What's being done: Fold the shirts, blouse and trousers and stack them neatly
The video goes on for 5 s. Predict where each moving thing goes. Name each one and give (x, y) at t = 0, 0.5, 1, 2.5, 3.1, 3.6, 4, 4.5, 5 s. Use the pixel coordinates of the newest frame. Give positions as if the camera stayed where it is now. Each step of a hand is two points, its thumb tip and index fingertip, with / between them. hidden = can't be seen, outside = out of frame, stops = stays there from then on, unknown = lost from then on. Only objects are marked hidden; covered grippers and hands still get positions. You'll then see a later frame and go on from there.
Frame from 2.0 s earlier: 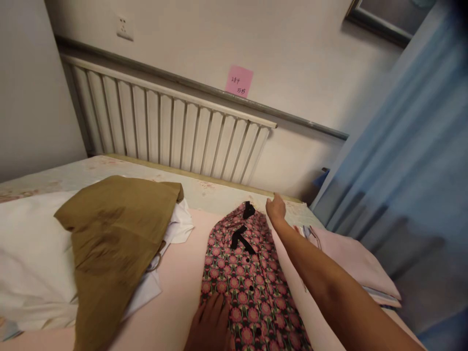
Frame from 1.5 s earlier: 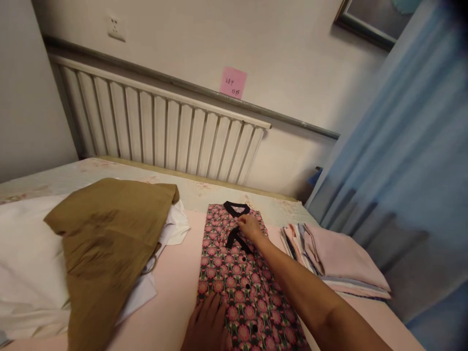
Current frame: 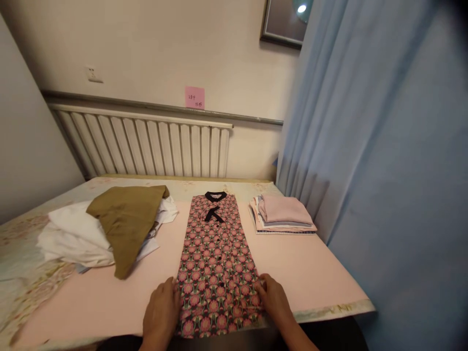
left hand: (177, 288)/(177, 283) (214, 288)/(219, 270) stops
right hand: (259, 284)/(257, 282) (240, 304)/(236, 299) (239, 297)/(234, 299) (234, 299)/(231, 280) stops

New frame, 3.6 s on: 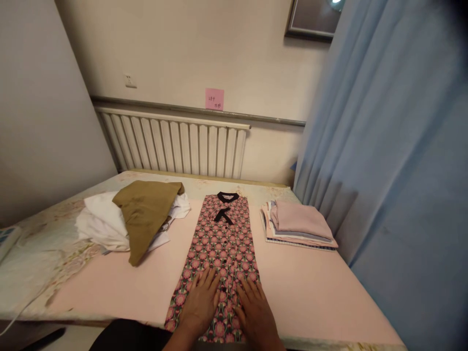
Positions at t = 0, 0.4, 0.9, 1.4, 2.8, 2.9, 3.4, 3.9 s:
left hand: (217, 291)/(223, 274) (217, 291)/(222, 274) (217, 292)/(222, 274) (217, 292)/(222, 275) (181, 282)/(180, 283) (178, 287)/(179, 288) (176, 302)/(175, 298) (170, 317)/(176, 291)
right hand: (237, 306)/(235, 286) (236, 306)/(235, 286) (237, 306)/(235, 286) (236, 306)/(235, 287) (238, 307)/(235, 289) (240, 310)/(235, 291) (250, 342)/(240, 305) (254, 331)/(240, 307)

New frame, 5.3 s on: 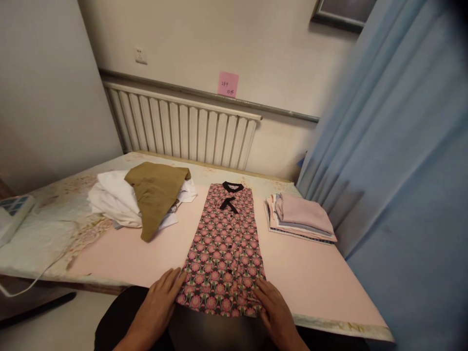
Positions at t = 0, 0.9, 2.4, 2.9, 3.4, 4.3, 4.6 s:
pink patterned blouse with black collar: (225, 246) (226, 244) (232, 237) (232, 246) stops
left hand: (170, 296)/(187, 274) (192, 269)/(203, 254) (207, 257)/(208, 252) (198, 267)/(199, 263) (236, 267)/(237, 253) (237, 269)/(237, 253) (232, 270)/(234, 254)
right hand: (268, 309)/(253, 289) (256, 283)/(248, 269) (264, 257)/(262, 257) (268, 269)/(266, 268) unknown

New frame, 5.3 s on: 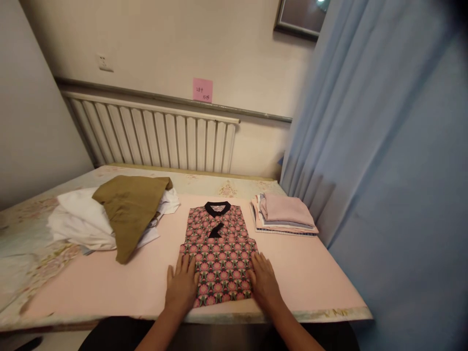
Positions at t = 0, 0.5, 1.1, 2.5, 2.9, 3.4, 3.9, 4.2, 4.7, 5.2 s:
pink patterned blouse with black collar: (218, 254) (218, 254) (218, 254) (218, 254) (218, 254) (219, 255) (225, 278) (223, 257) stops
left hand: (198, 271)/(198, 256) (213, 282)/(216, 265) (211, 273)/(212, 258) (199, 284)/(202, 265) (188, 299)/(196, 283) (176, 294)/(188, 282) unknown
right hand: (249, 271)/(247, 256) (225, 290)/(224, 273) (224, 282)/(219, 267) (249, 294)/(244, 272) (259, 289)/(246, 276) (262, 279)/(255, 272) (284, 289)/(277, 289) (258, 231)/(256, 236) (259, 239)/(256, 243) (235, 257)/(230, 246)

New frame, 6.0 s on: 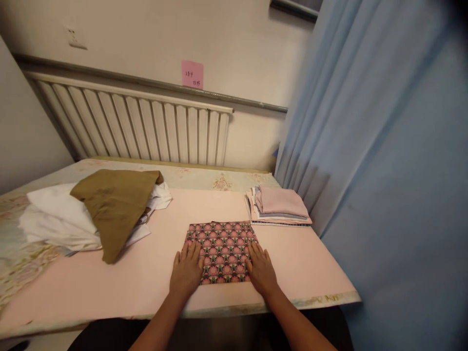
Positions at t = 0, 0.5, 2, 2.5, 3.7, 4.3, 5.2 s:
pink patterned blouse with black collar: (223, 253) (223, 253) (223, 253) (221, 254) (219, 254) (220, 253) (218, 261)
left hand: (202, 258)/(200, 244) (198, 261)/(198, 246) (197, 261)/(198, 247) (196, 262)/(197, 248) (177, 266)/(180, 266) (188, 277)/(188, 265) (212, 256)/(214, 243)
right hand: (248, 260)/(248, 247) (208, 264)/(208, 250) (223, 237)/(222, 227) (227, 228)/(227, 224) (237, 272)/(233, 275) (245, 268)/(239, 266) (221, 256)/(223, 242)

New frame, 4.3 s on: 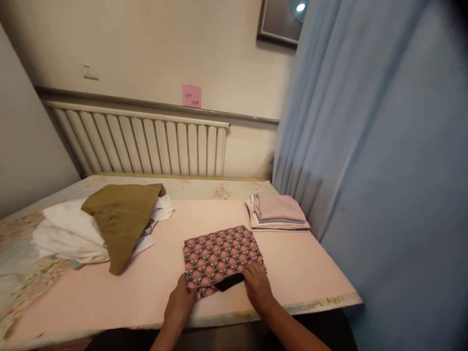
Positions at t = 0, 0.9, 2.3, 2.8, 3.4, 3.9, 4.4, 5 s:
pink patterned blouse with black collar: (222, 259) (221, 268) (221, 268) (221, 268) (220, 264) (272, 209) (280, 193) (278, 204)
left hand: (192, 285)/(192, 274) (215, 263)/(216, 251) (192, 305)/(197, 279) (184, 303)/(194, 286) (184, 281)/(192, 267) (241, 202)/(240, 203) (263, 179)/(260, 183) (262, 197)/(257, 197)
right hand: (247, 274)/(241, 272) (223, 262)/(224, 249) (261, 292)/(255, 268) (270, 287)/(255, 274) (255, 258)/(250, 254) (303, 194)/(306, 200) (300, 183)/(302, 188) (299, 196)/(297, 197)

